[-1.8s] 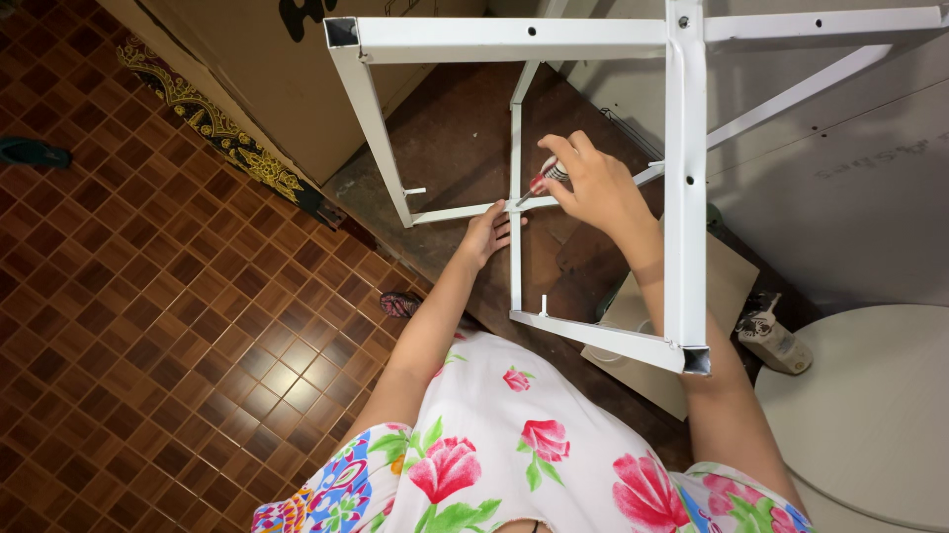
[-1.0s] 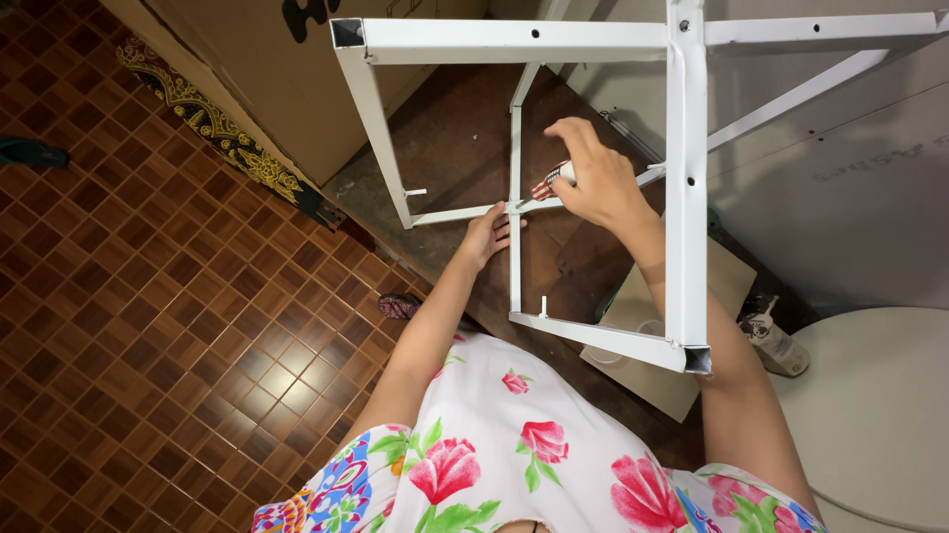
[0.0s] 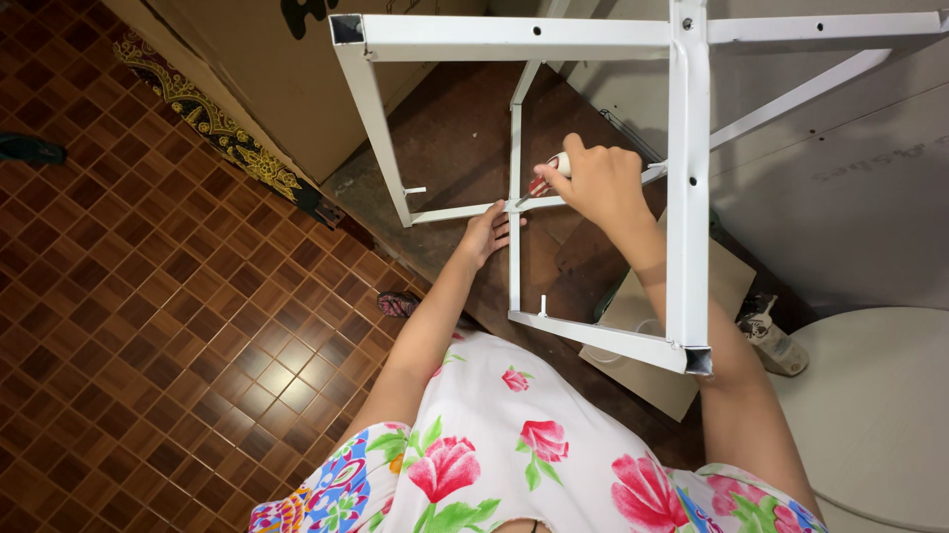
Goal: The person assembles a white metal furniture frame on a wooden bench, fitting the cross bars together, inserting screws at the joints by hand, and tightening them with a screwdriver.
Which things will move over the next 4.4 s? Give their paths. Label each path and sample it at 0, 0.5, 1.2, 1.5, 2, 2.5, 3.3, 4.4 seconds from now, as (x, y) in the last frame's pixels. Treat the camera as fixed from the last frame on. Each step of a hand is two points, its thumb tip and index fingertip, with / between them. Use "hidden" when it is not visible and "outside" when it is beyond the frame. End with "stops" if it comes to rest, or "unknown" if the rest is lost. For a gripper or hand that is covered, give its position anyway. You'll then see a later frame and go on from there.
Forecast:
stars-and-stripes screwdriver: (546, 178) (540, 184) (543, 184) (532, 177) (544, 192) (542, 192) (537, 183) (534, 195)
right hand: (540, 169)/(575, 162) (539, 168)/(539, 148) (538, 170)/(571, 167) (541, 179)/(533, 133) (537, 177)/(552, 149) (548, 192)/(544, 161) (550, 188)/(542, 169) (530, 185)/(532, 172)

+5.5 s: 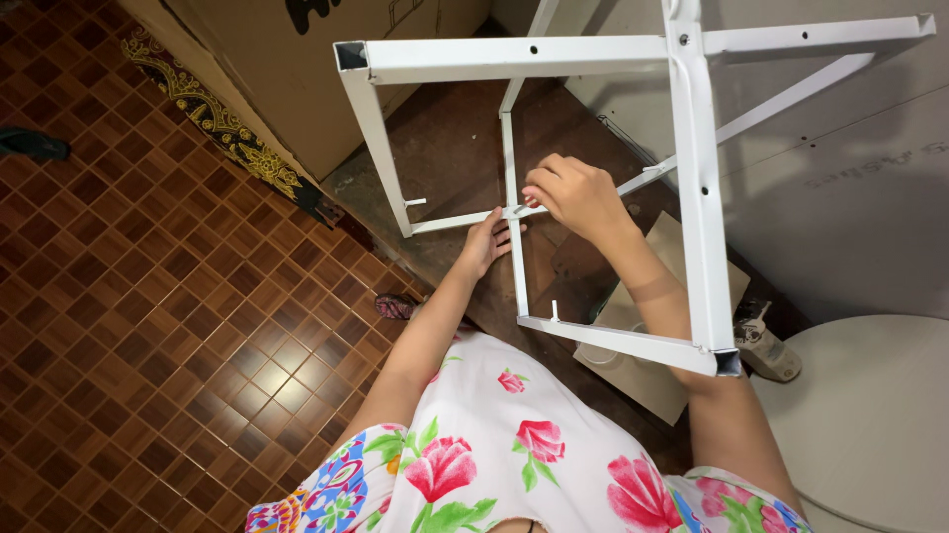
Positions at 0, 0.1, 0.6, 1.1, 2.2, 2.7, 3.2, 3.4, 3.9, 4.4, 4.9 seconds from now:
left hand: (498, 207)/(513, 211) (498, 206)/(512, 210) (498, 205)/(512, 211) (498, 207)/(512, 211) (498, 206)/(513, 212) (497, 206)/(513, 211) (497, 205)/(513, 211) (497, 205)/(513, 211) (497, 205)/(513, 210) (531, 230)/(510, 204) (543, 199)/(538, 179)
right hand: (525, 187)/(530, 179) (540, 198)/(539, 181) (536, 198)/(567, 180) (533, 192)/(531, 169) (542, 196)/(565, 180) (537, 186)/(531, 160) (538, 185)/(539, 174) (542, 190)/(538, 168) (539, 196)/(547, 178) (532, 190)/(558, 180) (537, 210)/(535, 176)

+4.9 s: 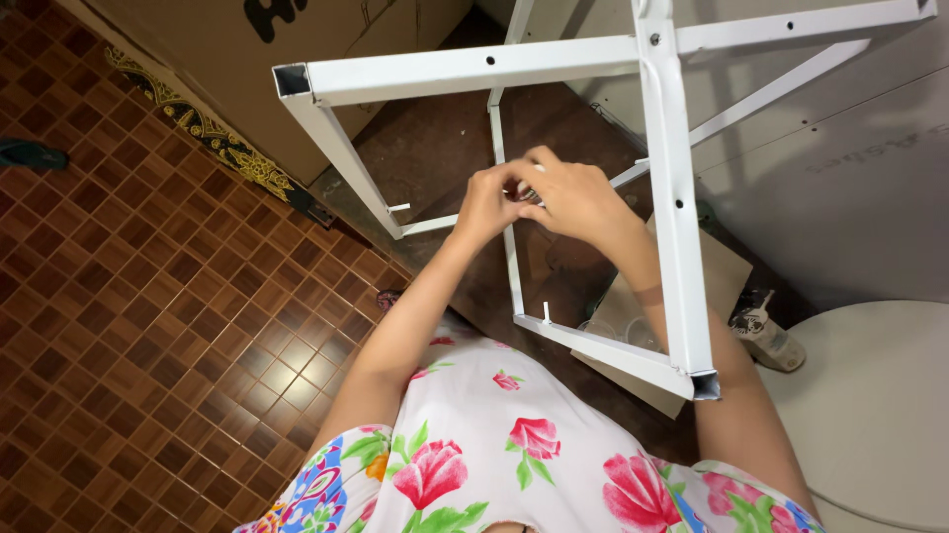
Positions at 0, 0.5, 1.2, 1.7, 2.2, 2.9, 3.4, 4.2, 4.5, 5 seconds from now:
white metal furniture frame: (599, 172) (605, 179) (602, 176) (597, 183) (593, 194) (593, 198) (586, 198) (588, 142) (594, 137) (588, 151)
stars-and-stripes screwdriver: (526, 191) (528, 189) (514, 185) (519, 199) (529, 191) (601, 244) (602, 279) (618, 355) (629, 355) (610, 365)
left hand: (531, 200)/(525, 179) (529, 206)/(529, 194) (528, 200)/(533, 187) (525, 229)/(529, 186) (511, 240)/(502, 194) (519, 216)/(523, 214) (518, 212)/(521, 213) (392, 217)/(362, 181) (389, 201)/(397, 186) (382, 189)/(399, 185)
right hand: (523, 213)/(519, 178) (528, 197)/(543, 188) (521, 188)/(534, 173) (529, 202)/(530, 189) (526, 191)/(537, 178) (618, 248)/(629, 238) (624, 284)/(635, 276) (572, 335)/(597, 315) (591, 327)/(616, 319) (575, 337)/(599, 331)

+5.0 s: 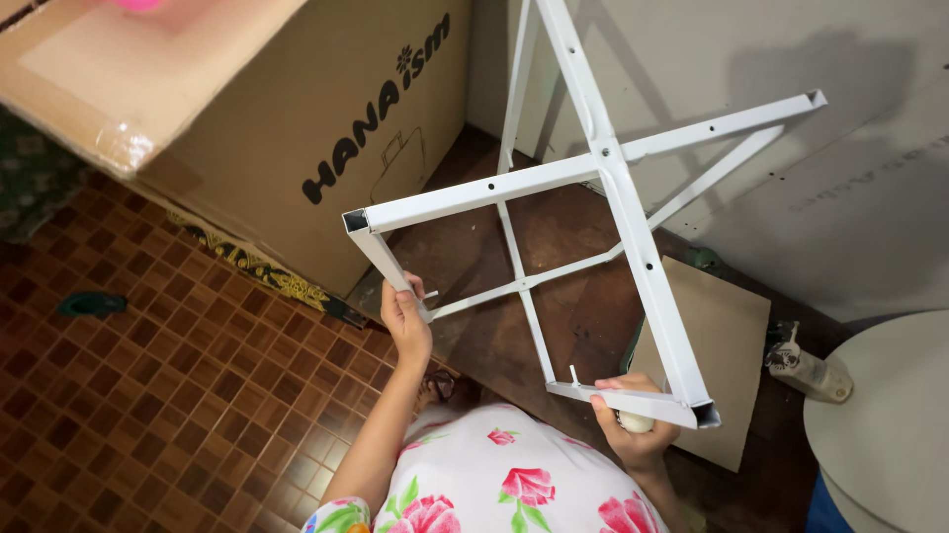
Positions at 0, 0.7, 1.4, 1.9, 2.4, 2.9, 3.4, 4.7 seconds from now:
white metal furniture frame: (571, 230) (562, 228) (579, 198) (579, 186) (578, 179) (578, 182) (579, 182) (618, 212)
stars-and-stripes screwdriver: (633, 417) (639, 348) (648, 251) (627, 222) (632, 204) (631, 218) (635, 221) (733, 401)
left hand: (402, 292)/(416, 283) (503, 259)/(490, 245) (592, 217)/(564, 165) (595, 205)/(558, 162) (594, 210)/(564, 150) (591, 207)/(568, 147) (579, 170)/(579, 134) (602, 165)/(612, 151)
right hand: (596, 395)/(616, 387) (554, 454)/(568, 406) (602, 275)/(635, 201) (573, 252)/(601, 186) (583, 251)/(603, 183) (582, 259)/(602, 187) (593, 263)/(597, 191) (726, 397)/(730, 397)

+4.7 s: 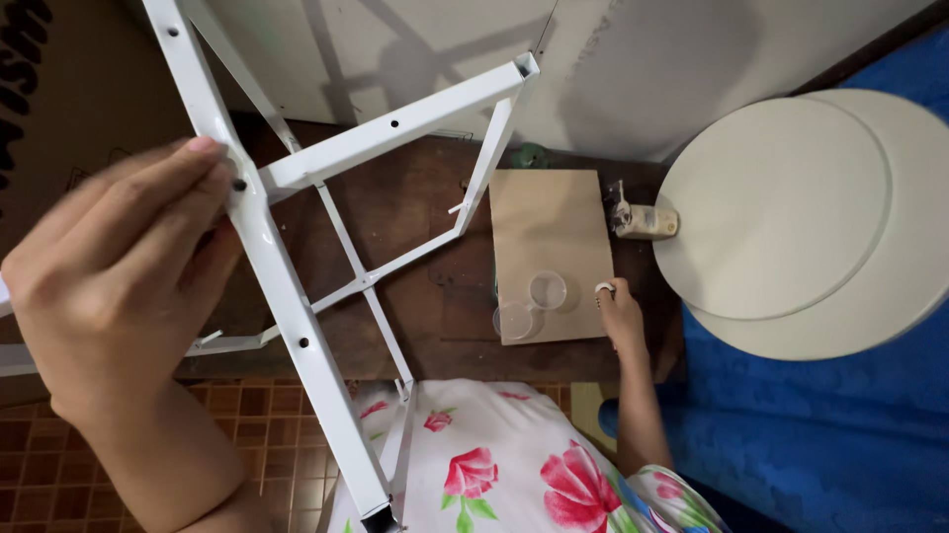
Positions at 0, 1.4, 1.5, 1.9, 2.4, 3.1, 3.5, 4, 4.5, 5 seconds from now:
white metal furniture frame: (289, 230) (304, 237) (302, 235) (309, 232) (303, 237) (261, 221) (254, 219) (269, 234) (283, 244) (295, 233)
stars-and-stripes screwdriver: (605, 293) (583, 258) stops
small metal screw: hidden hidden hidden hidden hidden (234, 201) (244, 195) (256, 188) stops
left hand: (234, 181)/(220, 164) (237, 237)/(215, 205) (235, 226)/(221, 195) (243, 169)/(237, 162) (260, 173)/(259, 165) (266, 216)/(244, 194) (256, 217)/(241, 187) (258, 214)/(241, 185) (245, 172)/(237, 173) (267, 194)/(217, 165)
right hand: (601, 290)/(606, 286) (542, 299)/(540, 296) (540, 299)/(539, 297) (539, 297)/(537, 292) (542, 289)/(541, 287) (237, 197)/(225, 171) (242, 207)/(223, 185) (370, 189)/(320, 190) (589, 286)/(572, 275) (553, 297)/(554, 295)

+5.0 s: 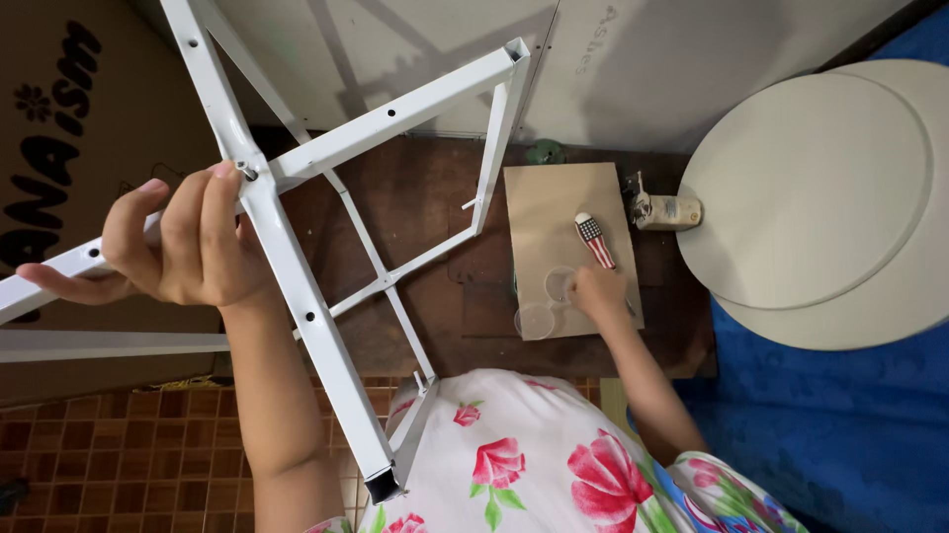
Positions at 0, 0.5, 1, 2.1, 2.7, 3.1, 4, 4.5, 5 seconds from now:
left hand: (267, 181)/(224, 158) (243, 149)/(252, 151) (235, 149)/(247, 146) (258, 158)/(255, 136) (245, 169)/(248, 133) (246, 168)/(249, 132) (248, 163)/(257, 138) stops
right hand: (575, 288)/(576, 287) (565, 288)/(574, 285) (436, 204)/(438, 192) (312, 160)/(295, 167) (296, 168)/(277, 174) (297, 162)/(284, 175) (313, 167)/(293, 155) (322, 167)/(294, 157) (322, 162)/(290, 161)

